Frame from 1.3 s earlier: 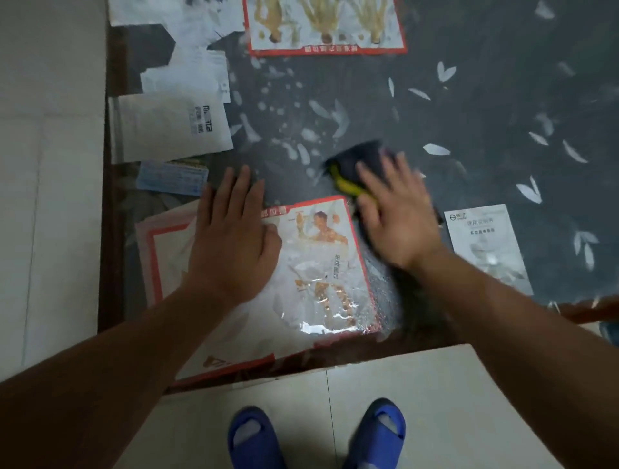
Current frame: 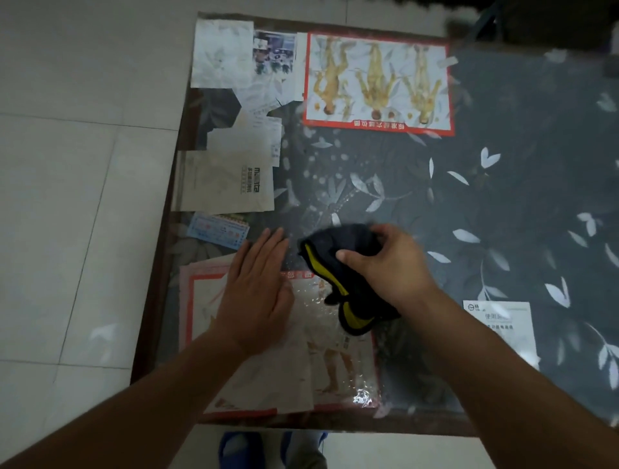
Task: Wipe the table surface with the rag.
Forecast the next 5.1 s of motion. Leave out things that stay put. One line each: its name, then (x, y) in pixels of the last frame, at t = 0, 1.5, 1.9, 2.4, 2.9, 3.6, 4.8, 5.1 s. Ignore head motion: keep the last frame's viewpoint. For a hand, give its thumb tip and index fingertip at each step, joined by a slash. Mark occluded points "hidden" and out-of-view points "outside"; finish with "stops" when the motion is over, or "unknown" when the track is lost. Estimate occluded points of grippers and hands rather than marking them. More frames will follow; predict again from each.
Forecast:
black rag with yellow lining: (352, 275) (345, 160) (336, 146) (325, 99) (253, 51) (307, 47) (257, 81) (282, 123)
left hand: (285, 278)/(287, 240) (279, 232)/(270, 200) (276, 228)/(254, 190) (254, 176)/(235, 142) (254, 172)/(239, 143) (253, 178)/(238, 150) (254, 178)/(236, 144) (251, 175)/(233, 143)
right hand: (336, 252)/(356, 244) (328, 174)/(327, 147) (320, 163)/(316, 135) (308, 113)/(308, 86) (230, 55)/(232, 29) (287, 47)/(291, 26) (244, 87)/(236, 64) (271, 138)/(262, 116)

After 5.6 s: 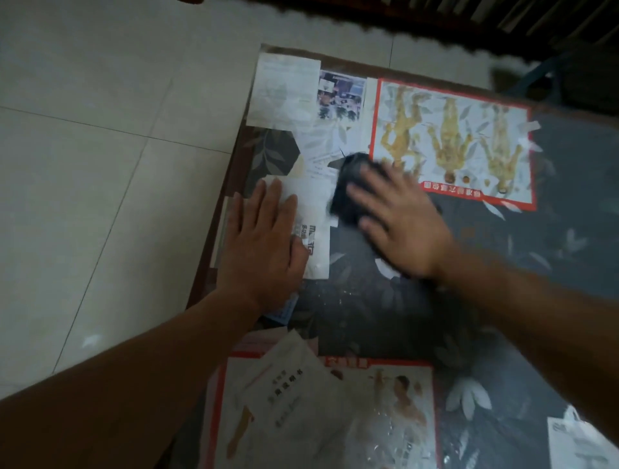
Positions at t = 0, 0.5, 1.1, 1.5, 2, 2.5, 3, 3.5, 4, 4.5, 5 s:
black rag with yellow lining: (375, 198) (389, 198) (390, 279) (353, 203) (287, 136) (302, 120) (356, 199) (331, 304) (281, 342) (287, 331) (441, 316)
left hand: (298, 236)/(288, 195) (297, 237)/(287, 199) (291, 254)/(286, 223) (268, 312)/(264, 264) (271, 311)/(265, 263) (272, 309)/(267, 262) (269, 312)/(263, 263) (250, 345)/(245, 310) (244, 406)/(237, 359) (243, 409)/(228, 360) (286, 443)/(280, 388)
right hand: (360, 218)/(351, 181) (368, 208)/(367, 173) (370, 292)/(372, 250) (329, 212)/(332, 175) (265, 149)/(260, 116) (275, 128)/(277, 94) (331, 206)/(336, 169) (307, 320)/(308, 271) (256, 364)/(255, 312) (265, 355)/(258, 308) (422, 323)/(430, 278)

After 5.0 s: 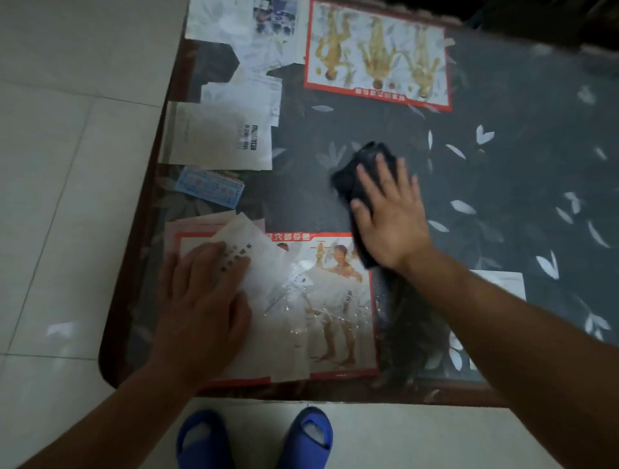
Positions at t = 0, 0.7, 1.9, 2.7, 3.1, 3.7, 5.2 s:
black rag with yellow lining: (373, 193) (345, 221) (218, 205) (290, 254) (365, 291) (370, 321) (392, 333)
left hand: (240, 297)/(235, 265) (249, 299)/(242, 263) (172, 320)/(163, 260) (160, 297)/(151, 267) (172, 301)/(166, 258) (171, 296)/(169, 267) (260, 319)/(259, 283)
right hand: (356, 198)/(363, 164) (324, 232)/(328, 194) (191, 216)/(193, 176) (274, 261)/(272, 225) (350, 302)/(355, 264) (345, 329)/(364, 289) (373, 346)/(381, 305)

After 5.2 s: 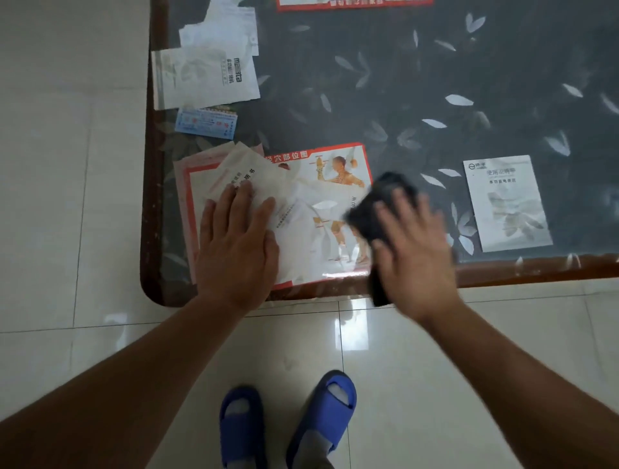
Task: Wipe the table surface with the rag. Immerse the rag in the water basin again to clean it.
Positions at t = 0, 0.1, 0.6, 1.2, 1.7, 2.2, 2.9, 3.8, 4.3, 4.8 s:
black rag with yellow lining: (397, 227) (452, 220) (275, 237) (201, 231) (169, 208) (170, 278) (365, 239) (351, 220) (324, 232) outside
left hand: (269, 229)/(264, 202) (270, 230)/(266, 202) (214, 166)/(222, 132) (184, 128)/(211, 126) (201, 134)/(220, 102) (200, 131)/(218, 100) (220, 169)/(218, 105) (287, 195)/(274, 136) (277, 194)/(270, 139) outside
right hand: (379, 241)/(383, 205) (435, 222)/(451, 194) (256, 255)/(262, 216) (185, 245)/(194, 207) (150, 215)/(153, 184) (155, 309)/(145, 276) (344, 235)/(373, 214) (332, 225)/(340, 191) (329, 232)/(315, 209) outside

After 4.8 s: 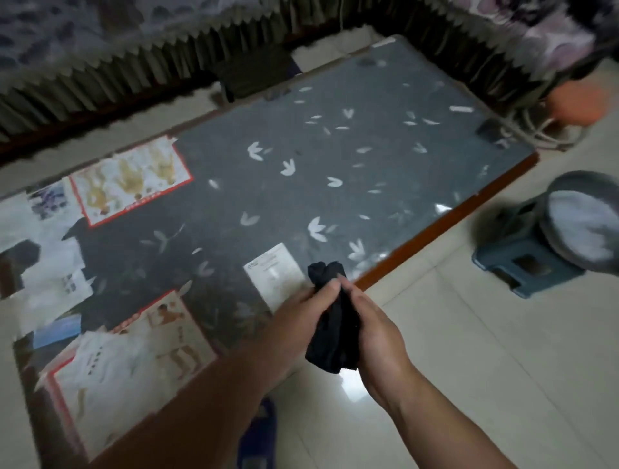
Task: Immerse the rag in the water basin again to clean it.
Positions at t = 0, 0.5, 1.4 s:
black rag with yellow lining: (333, 319) (513, 223) (589, 239)
left hand: (341, 288)/(349, 299) (528, 202)/(519, 205) (575, 233)/(578, 225)
right hand: (345, 287)/(330, 279) (524, 228)/(517, 204) (602, 237)/(609, 232)

